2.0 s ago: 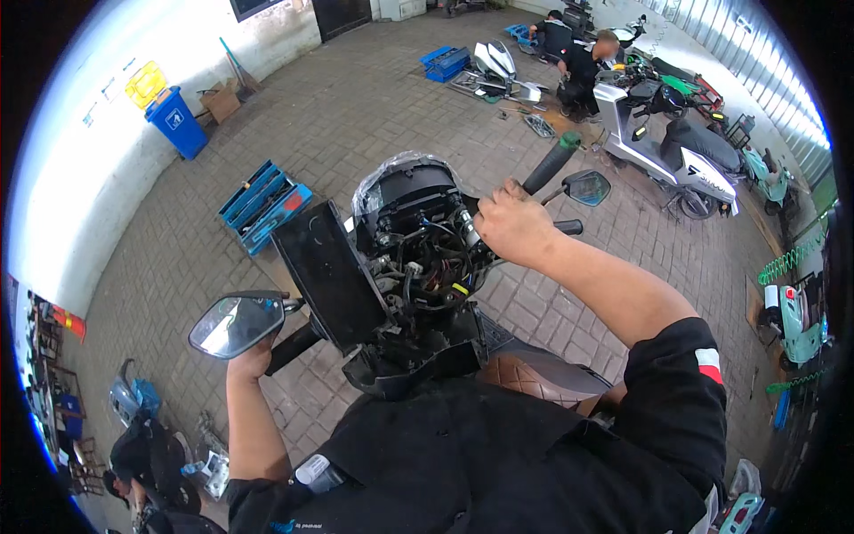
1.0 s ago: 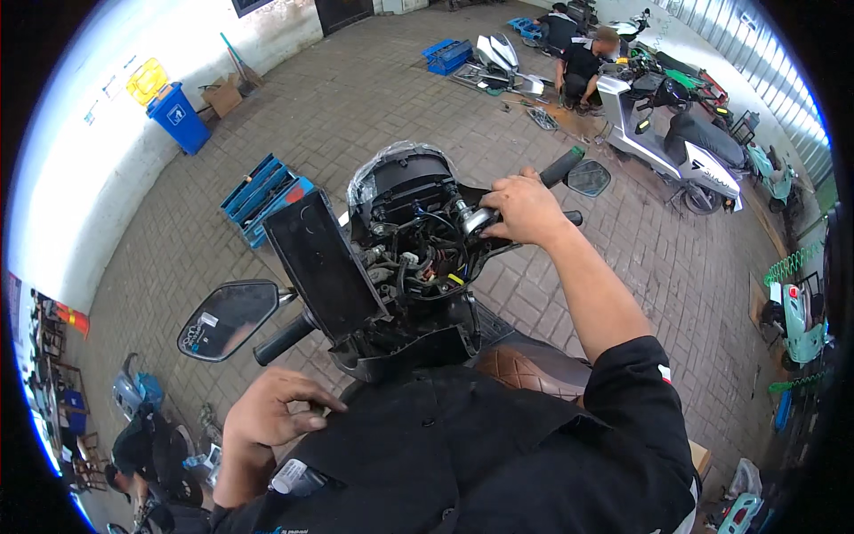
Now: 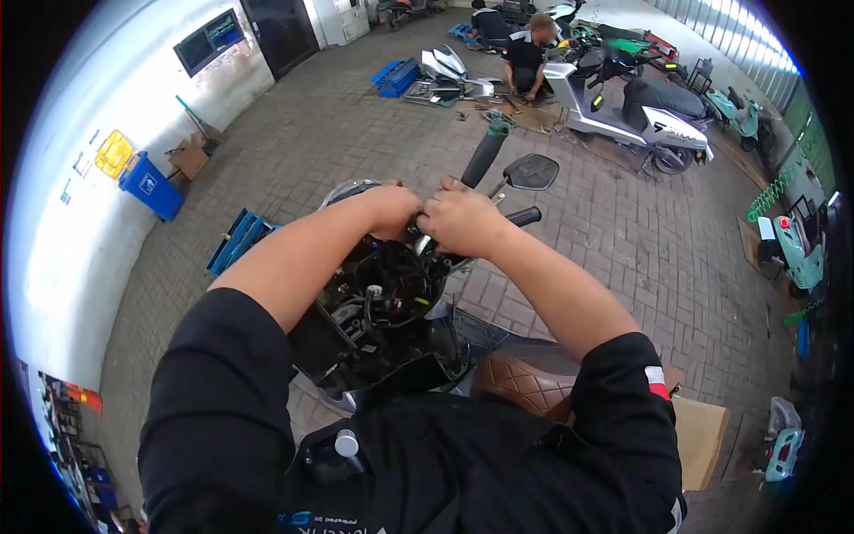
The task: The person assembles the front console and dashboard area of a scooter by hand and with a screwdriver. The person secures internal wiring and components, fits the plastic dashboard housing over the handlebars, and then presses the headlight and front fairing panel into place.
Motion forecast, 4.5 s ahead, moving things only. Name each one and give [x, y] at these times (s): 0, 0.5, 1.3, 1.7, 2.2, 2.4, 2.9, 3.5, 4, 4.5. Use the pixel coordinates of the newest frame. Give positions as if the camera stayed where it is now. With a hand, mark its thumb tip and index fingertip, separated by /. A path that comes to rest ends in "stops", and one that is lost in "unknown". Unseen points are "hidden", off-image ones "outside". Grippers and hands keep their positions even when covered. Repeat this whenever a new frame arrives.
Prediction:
ratchet wrench with black and green handle: [466, 184] [470, 195] [434, 189] [454, 188] [437, 186] [383, 223] [384, 221] [437, 195] [433, 191] [401, 215]
left hand: [400, 241]/[403, 226] [404, 240]/[421, 234] [399, 235]/[409, 228] [400, 241]/[409, 229] [399, 239]/[410, 226] [393, 241]/[408, 228] [392, 239]/[402, 228] stops
right hand: [441, 241]/[437, 230] [456, 234]/[480, 172] [421, 246]/[435, 211] [431, 227]/[446, 212] [426, 227]/[435, 214] [405, 245]/[410, 220] [403, 242]/[408, 219] [424, 227]/[434, 214] [420, 223]/[435, 205] [399, 237]/[412, 203]

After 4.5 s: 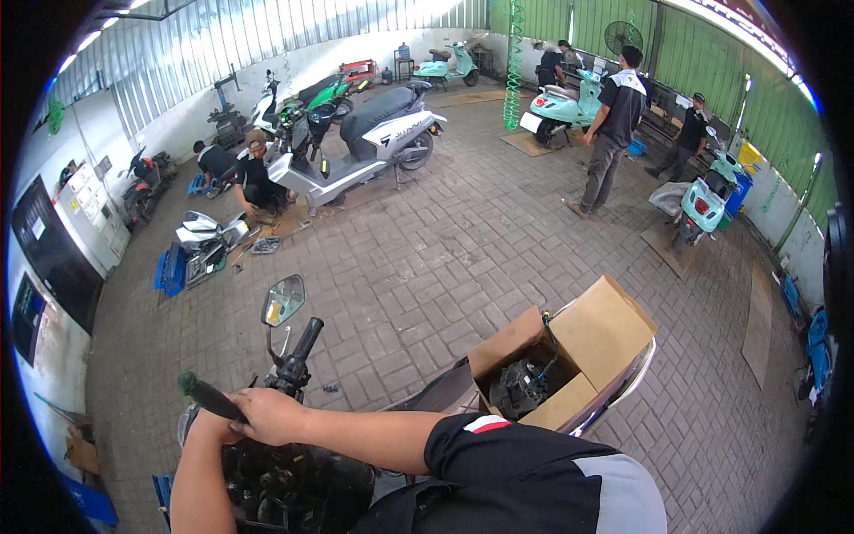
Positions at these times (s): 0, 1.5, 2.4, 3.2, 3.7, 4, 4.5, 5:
ratchet wrench with black and green handle: [229, 411] [224, 380] [249, 354] [221, 380] [231, 375] [215, 388] [213, 398] [221, 385]
right hand: [242, 428]/[229, 396] [234, 401]/[240, 385] [241, 374]/[253, 365] [237, 403]/[242, 390] [232, 395]/[240, 382] [227, 401]/[231, 387] stops

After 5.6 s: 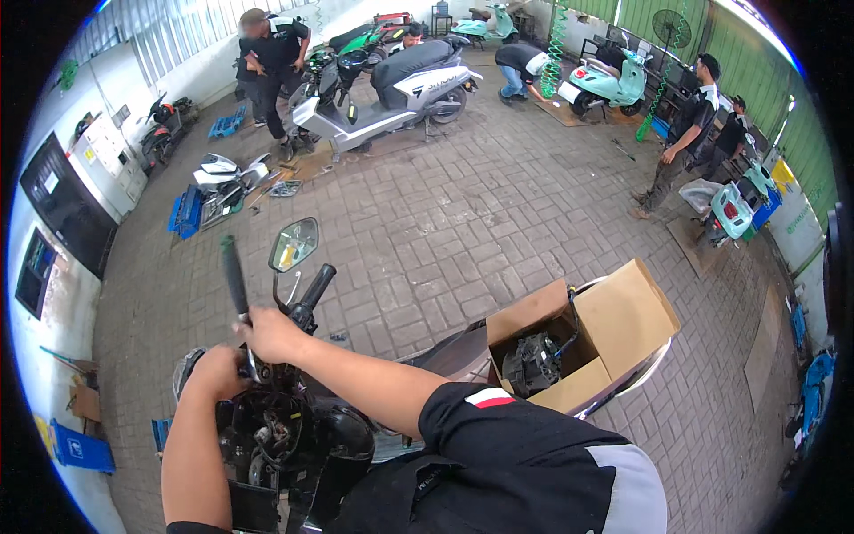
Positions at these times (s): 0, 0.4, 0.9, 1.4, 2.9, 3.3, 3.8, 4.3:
ratchet wrench with black and green handle: [243, 310] [213, 338] [224, 344] [242, 315] [253, 306] [228, 368] [227, 363] [249, 313]
right hand: [234, 337]/[242, 325] [231, 350]/[239, 338] [231, 360]/[235, 345] [240, 339]/[251, 328] [244, 326]/[257, 321] [238, 370]/[227, 343] [234, 372]/[235, 355] [245, 339]/[253, 327]

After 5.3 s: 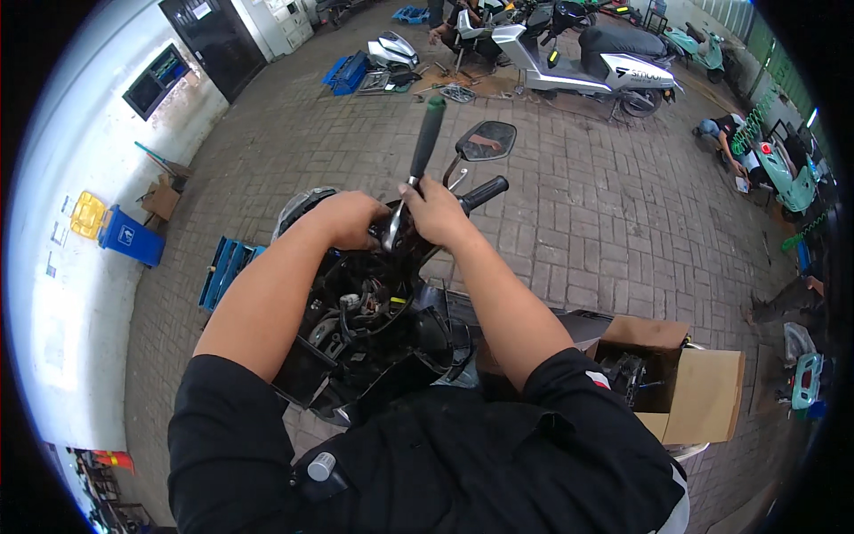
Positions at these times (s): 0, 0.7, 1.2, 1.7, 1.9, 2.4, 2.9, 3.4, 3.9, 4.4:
ratchet wrench with black and green handle: [415, 176] [410, 183] [412, 177] [381, 190] [382, 186] [422, 164] [418, 172] [445, 172] [423, 179] [417, 179]
left hand: [369, 246]/[380, 226] [366, 246]/[374, 227] [367, 244]/[376, 227] [329, 211]/[345, 191] [285, 188]/[298, 171] [143, 295]/[152, 270] [201, 387]/[203, 373] [187, 372]/[188, 357] [345, 242]/[368, 216] [372, 246]/[378, 227]
right hand: [397, 191]/[410, 189] [391, 203]/[401, 198] [398, 191]/[409, 189] [366, 203]/[374, 195] [367, 198]/[377, 197] [404, 164]/[404, 183] [396, 182]/[404, 192] [436, 162]/[428, 179] [408, 180]/[409, 185] [402, 180]/[406, 182]

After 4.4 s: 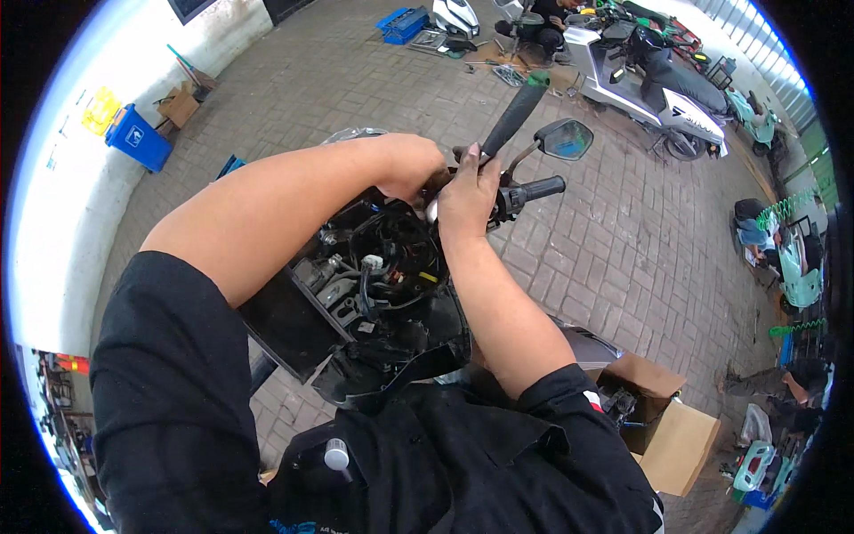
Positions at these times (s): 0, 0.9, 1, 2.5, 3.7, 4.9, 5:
ratchet wrench with black and green handle: [486, 152] [430, 166] [442, 155] [485, 147] [486, 152] [421, 170] [466, 149]
right hand: [471, 148]/[470, 151] [422, 189]/[438, 175] [429, 181]/[444, 171] [467, 156]/[473, 158] [464, 161]/[477, 168] [426, 185]/[438, 168] [448, 171]/[458, 164]

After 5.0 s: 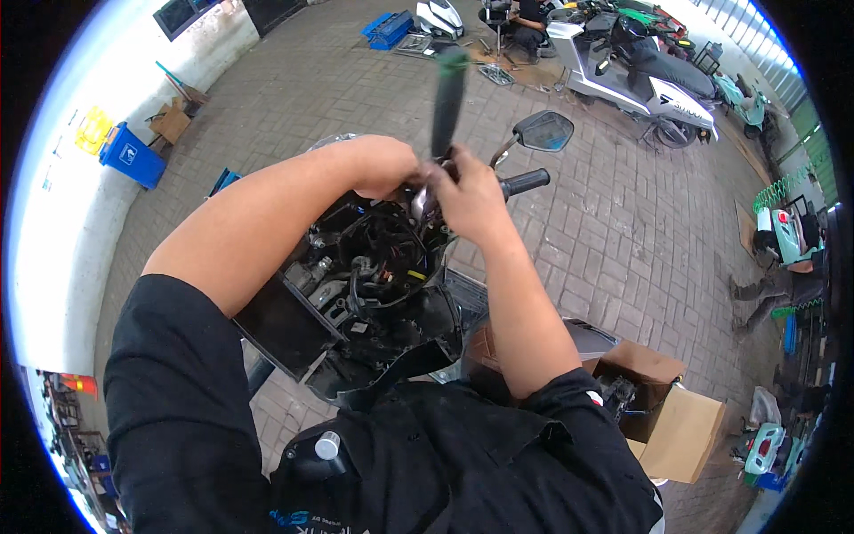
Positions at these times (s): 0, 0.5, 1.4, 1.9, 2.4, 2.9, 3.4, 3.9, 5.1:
ratchet wrench with black and green handle: [440, 147] [450, 155] [451, 143] [481, 143] [477, 142] [473, 141] [469, 140] [479, 137] [500, 152]
left hand: [394, 199]/[408, 188] [388, 195]/[409, 191] [148, 210]/[163, 167] [151, 347]/[157, 334] [239, 375]/[238, 359] [270, 382]/[266, 365] [279, 388]/[276, 364] [285, 391]/[277, 375] [287, 386]/[280, 372]
right hand: [423, 170]/[434, 163] [450, 209]/[446, 183] [428, 199]/[421, 187] [452, 208]/[439, 182] [446, 221]/[440, 184] [445, 225]/[439, 184] [443, 213]/[443, 188] [446, 221]/[448, 180] [446, 212]/[446, 178]

